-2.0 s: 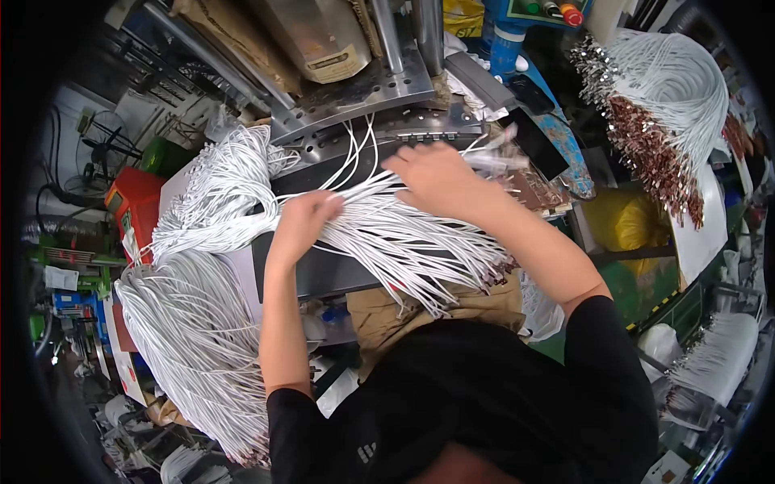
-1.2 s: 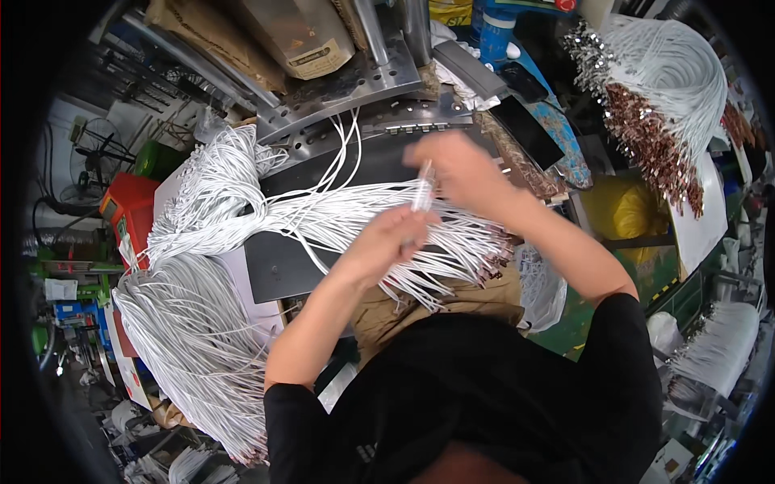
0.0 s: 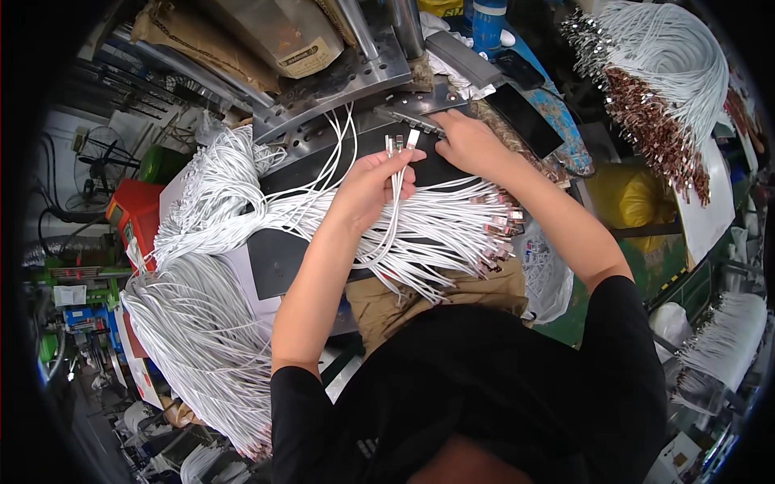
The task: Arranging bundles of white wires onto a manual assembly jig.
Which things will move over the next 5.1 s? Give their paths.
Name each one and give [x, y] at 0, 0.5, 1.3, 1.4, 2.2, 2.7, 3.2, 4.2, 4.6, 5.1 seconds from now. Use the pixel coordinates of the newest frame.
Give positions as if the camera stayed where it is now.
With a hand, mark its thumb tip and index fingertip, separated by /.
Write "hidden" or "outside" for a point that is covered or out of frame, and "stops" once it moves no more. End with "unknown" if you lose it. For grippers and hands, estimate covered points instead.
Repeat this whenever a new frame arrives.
set of four white cables: [396, 188] [412, 200] [399, 186] [409, 180] [406, 183] [408, 179] [411, 179] [410, 178] stops
left hand: [404, 150]/[416, 159] [450, 182]/[437, 173] [421, 146]/[431, 157] [426, 142]/[433, 151] [415, 151]/[422, 160] [417, 149]/[423, 159] [424, 148]/[433, 160] [409, 139]/[423, 150] [406, 146]/[411, 153] [400, 138]/[408, 149]
right hand: [443, 143]/[435, 117] [439, 138]/[431, 120] [429, 128]/[424, 125] [440, 117]/[432, 119] [444, 133]/[437, 127] [442, 133]/[434, 128] [440, 138]/[432, 131] [435, 138]/[437, 131] stops

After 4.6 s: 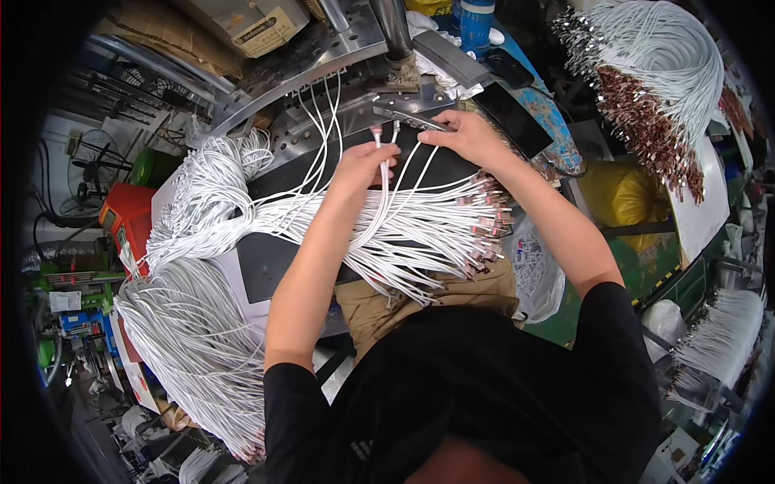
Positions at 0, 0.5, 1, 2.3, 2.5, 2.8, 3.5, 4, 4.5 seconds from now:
slotted metal jig bar: [412, 119] [412, 123] [413, 126] [406, 139] [403, 144] [388, 149] [388, 149] [388, 149] [327, 108]
slotted metal jig bar: hidden hidden hidden [318, 80] [318, 80] [318, 80] [330, 104] [341, 125] [356, 128]
set of four white cables: [394, 181] [393, 183] [394, 188] [398, 192] [397, 195] [401, 198] [401, 198] [388, 187] [346, 153]
set of four white cables: [325, 125] [325, 125] [325, 125] [325, 125] [325, 125] [325, 125] [213, 184] hidden hidden
white plastic molding runner: hidden hidden hidden hidden hidden hidden hidden [364, 133] [378, 145]
left hand: [395, 148]/[400, 154] [389, 140]/[397, 150] [395, 151]/[406, 161] [391, 166]/[382, 181] [394, 169]/[384, 184] [328, 107]/[327, 119] [195, 140]/[221, 136] [413, 216]/[407, 201] [386, 181]/[372, 192]
right hand: [423, 139]/[430, 130] [423, 142]/[428, 134] [423, 143]/[428, 136] [427, 157]/[426, 146] [426, 161]/[424, 149] [406, 102]/[409, 92] [383, 51]/[382, 36] [425, 118]/[415, 106] [369, 95]/[371, 87]

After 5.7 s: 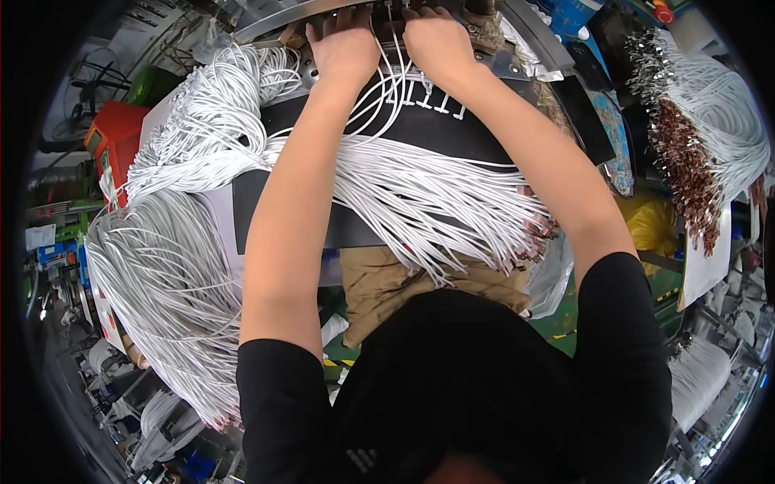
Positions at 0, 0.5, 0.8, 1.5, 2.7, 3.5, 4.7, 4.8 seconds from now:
large bundle of white cables: [412, 196] [412, 196] [412, 196] [412, 196] [412, 194] [392, 182] [400, 187] [405, 185]
white plastic molding runner: [426, 99] [426, 99] [426, 99] [426, 99] [596, 201] hidden hidden hidden
left hand: [375, 27]/outside [340, 274]/[361, 286] [307, 257]/[322, 253] [314, 258]/[323, 257] [351, 160]/[344, 133] [350, 140]/[349, 123] [350, 141]/[351, 147] [356, 138]/[356, 142]
right hand: [401, 31]/[411, 22] [634, 185]/[619, 190] [509, 263]/[509, 258] [515, 275]/[519, 245] [618, 167]/[601, 170] [391, 163]/[380, 124] [435, 113]/[436, 94] [442, 135]/[441, 126]

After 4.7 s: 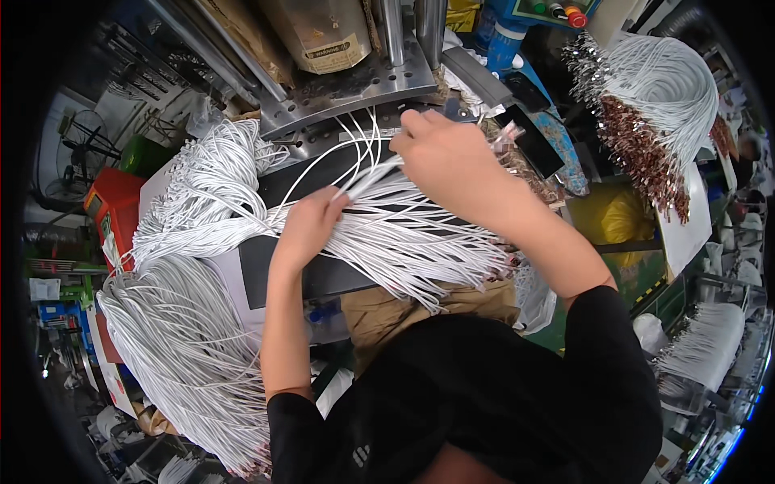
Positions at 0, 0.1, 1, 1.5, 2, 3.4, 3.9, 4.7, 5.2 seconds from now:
slotted metal jig bar: [378, 133] [378, 133] [378, 133] [378, 133] [397, 129] [407, 136] [413, 146] [423, 137] [424, 148]
large bundle of white cables: [387, 232] [392, 230] [400, 236] [405, 245] stops
set of four white cables: hidden hidden [431, 180] [414, 208] [394, 193] [409, 199] stops
left hand: [340, 197]/[341, 202] [345, 193]/[344, 197] [373, 186]/[367, 208] [429, 192]/[440, 202] [398, 153]/[406, 153] [433, 177]/[425, 182] [421, 175]/[419, 186] [411, 170]/[411, 178] [418, 173]/[420, 183]
right hand: [407, 164]/[405, 148] [416, 182]/[414, 174] [469, 180]/[456, 167] [424, 185]/[409, 174] [426, 129]/[415, 115] [431, 139]/[417, 141] [432, 153]/[420, 148] [435, 155]/[434, 150] [436, 169]/[432, 155]

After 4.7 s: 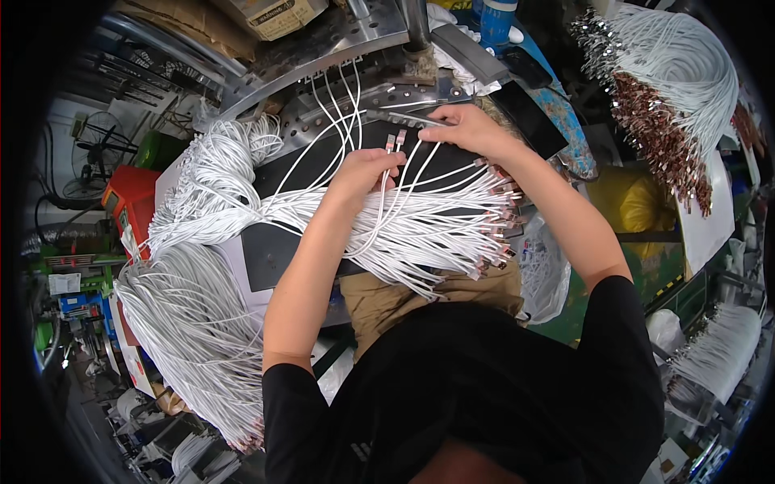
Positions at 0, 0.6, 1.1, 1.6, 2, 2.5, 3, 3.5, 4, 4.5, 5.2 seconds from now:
slotted metal jig bar: [333, 67] [333, 67] [333, 67] [333, 67] [333, 67] [346, 81] [361, 98] [390, 103] stops
slotted metal jig bar: [407, 119] [408, 130] [408, 128] [406, 139] [402, 147] [402, 147] [402, 147] [376, 133] hidden hidden hidden
set of four white cables: [344, 115] [344, 115] [344, 115] [344, 115] [333, 123] [296, 116] hidden hidden hidden hidden hidden
set of four white cables: [396, 188] [399, 189] [400, 185] [407, 192] [411, 198] [411, 198] [411, 198] [390, 173] [356, 108] [355, 121] [353, 122]
white plastic molding runner: hidden hidden hidden hidden hidden hidden [361, 107] [362, 126] stops
left hand: [398, 153]/[399, 161] [405, 156]/[409, 166] [392, 155]/[389, 175] [401, 155]/[390, 180] [329, 95]/[329, 104] [324, 98]/[342, 108] [197, 185]/[208, 196] [413, 190]/[403, 189] [369, 96]/[359, 109] [328, 92]/[325, 68] [329, 80]/[318, 59]
right hand: [422, 137]/[424, 131] [424, 151]/[422, 137] [424, 147]/[423, 136] [427, 155]/[429, 140] [367, 65]/[366, 53] [362, 26]/[367, 21] [388, 84]/[389, 73] [431, 125]/[422, 112] [364, 30]/[368, 26] [343, 90]/[346, 55] [356, 80]/[362, 64]

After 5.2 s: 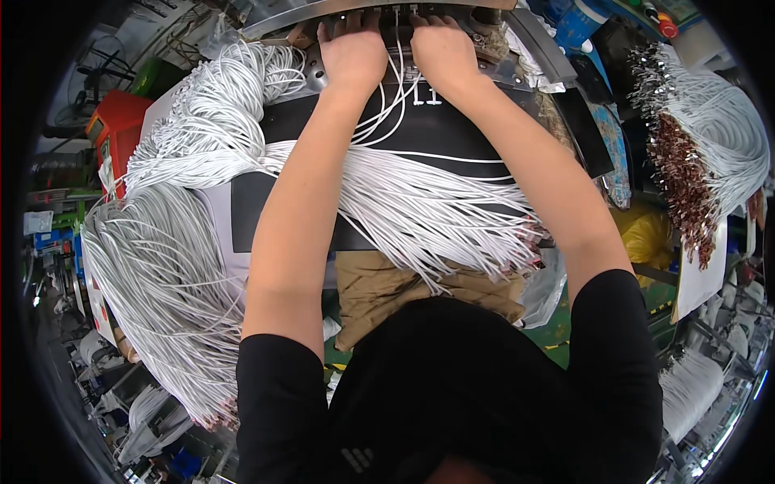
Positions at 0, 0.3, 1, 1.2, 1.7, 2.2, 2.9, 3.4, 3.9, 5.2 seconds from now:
slotted metal jig bar: [443, 69] [443, 69] [443, 69] [443, 69] [443, 69] [443, 69] [443, 69] [443, 69] [443, 69] [450, 87]
large bundle of white cables: [412, 208] [412, 208] [412, 208] [412, 208] [412, 208] [421, 214] [400, 190] [403, 193] [402, 198] [421, 212]
set of four white cables: hidden hidden hidden hidden hidden hidden hidden hidden [425, 123] [423, 154]
white plastic molding runner: [429, 92] [429, 92] [429, 92] [429, 92] [429, 92] [461, 89] hidden hidden hidden hidden
left hand: [377, 26]/[372, 1] [368, 141]/[370, 132] [309, 255]/[318, 261] [309, 256]/[316, 260] [309, 257]/[331, 261] [405, 166]/[407, 152] [342, 88]/[329, 105] [349, 122]/[347, 126] [421, 118]/[405, 122] [442, 114]/[446, 118]
right hand: [407, 34]/[417, 19] [544, 94]/[539, 79] [500, 281]/[500, 267] [504, 282]/[502, 268] [516, 264]/[513, 257] [476, 104]/[470, 91] [582, 211]/[577, 204] [460, 99]/[469, 68] [460, 128]/[454, 117] [468, 106]/[457, 79]

